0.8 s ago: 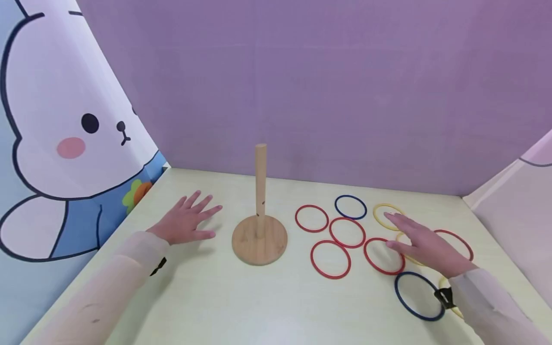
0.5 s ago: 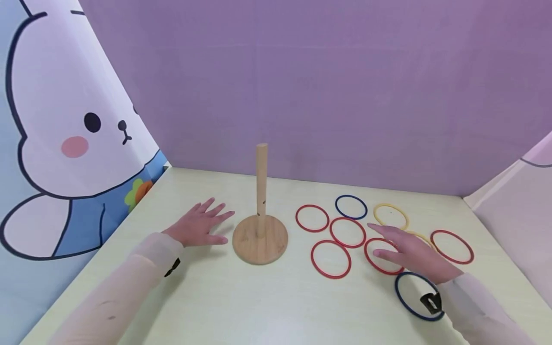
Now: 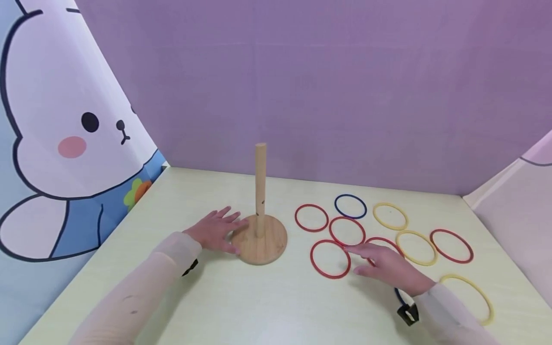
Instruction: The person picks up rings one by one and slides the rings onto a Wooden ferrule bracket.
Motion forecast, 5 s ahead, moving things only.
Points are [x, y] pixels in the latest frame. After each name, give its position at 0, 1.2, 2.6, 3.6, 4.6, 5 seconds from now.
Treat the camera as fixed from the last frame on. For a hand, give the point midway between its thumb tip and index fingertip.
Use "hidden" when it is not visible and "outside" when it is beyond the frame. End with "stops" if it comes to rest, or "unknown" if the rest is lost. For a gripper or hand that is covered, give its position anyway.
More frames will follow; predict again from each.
red plastic ring: [330, 260] [332, 260] [324, 306] [327, 259] [316, 168] [301, 151]
right hand: [348, 261] [340, 281] [326, 287] [336, 242] [333, 162] [320, 147]

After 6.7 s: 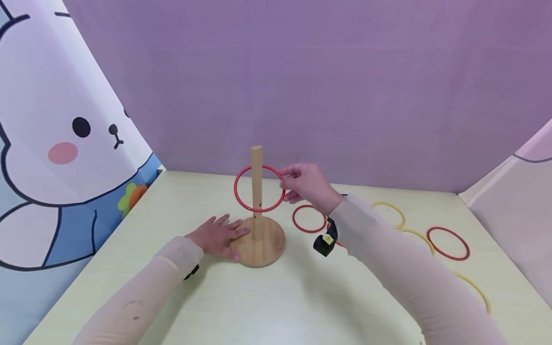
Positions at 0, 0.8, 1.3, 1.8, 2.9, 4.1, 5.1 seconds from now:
red plastic ring: [260, 189] [254, 209] [258, 219] [262, 231] [263, 242] stops
right hand: [276, 181] [270, 200] [275, 212] [277, 226] [273, 234] [300, 224] [309, 234]

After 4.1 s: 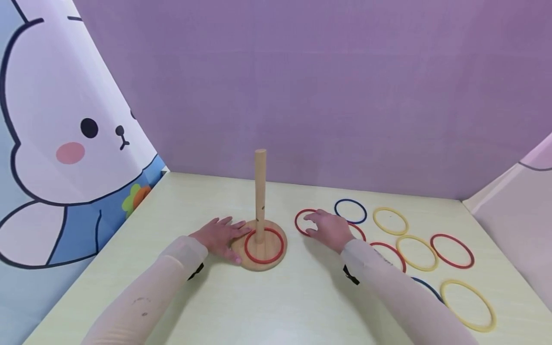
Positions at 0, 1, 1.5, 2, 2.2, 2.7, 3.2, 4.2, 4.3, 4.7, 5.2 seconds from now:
red plastic ring: [310, 222] [311, 223] [311, 223] [313, 220] [313, 216] [314, 217] [314, 207] [296, 166] [294, 165] [283, 167] [270, 165]
right hand: [303, 228] [311, 238] [311, 238] [315, 232] [316, 228] [324, 211] [328, 197] [314, 160] [311, 159] [302, 160] [287, 160]

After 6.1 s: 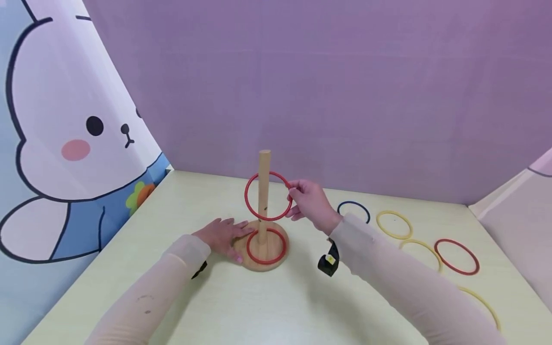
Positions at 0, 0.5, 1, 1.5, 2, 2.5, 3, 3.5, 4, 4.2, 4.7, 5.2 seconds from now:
red plastic ring: [268, 196] [266, 216] [268, 226] [264, 238] [267, 242] [267, 245] stops
right hand: [284, 189] [280, 210] [282, 222] [278, 230] [280, 233] [279, 237] [280, 237] [286, 237] [312, 237] [324, 238] [342, 246] [346, 257]

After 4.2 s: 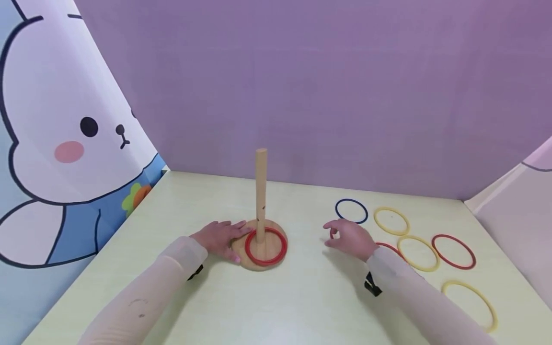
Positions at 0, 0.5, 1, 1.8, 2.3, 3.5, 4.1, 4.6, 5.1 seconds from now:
red plastic ring: [348, 237] [348, 237] [348, 237] [346, 238] [342, 232] [320, 218] [314, 204] [311, 193] [296, 184]
right hand: [323, 236] [341, 244] [345, 255] [347, 257] [349, 248] [337, 218] [334, 206] [332, 195] [317, 184]

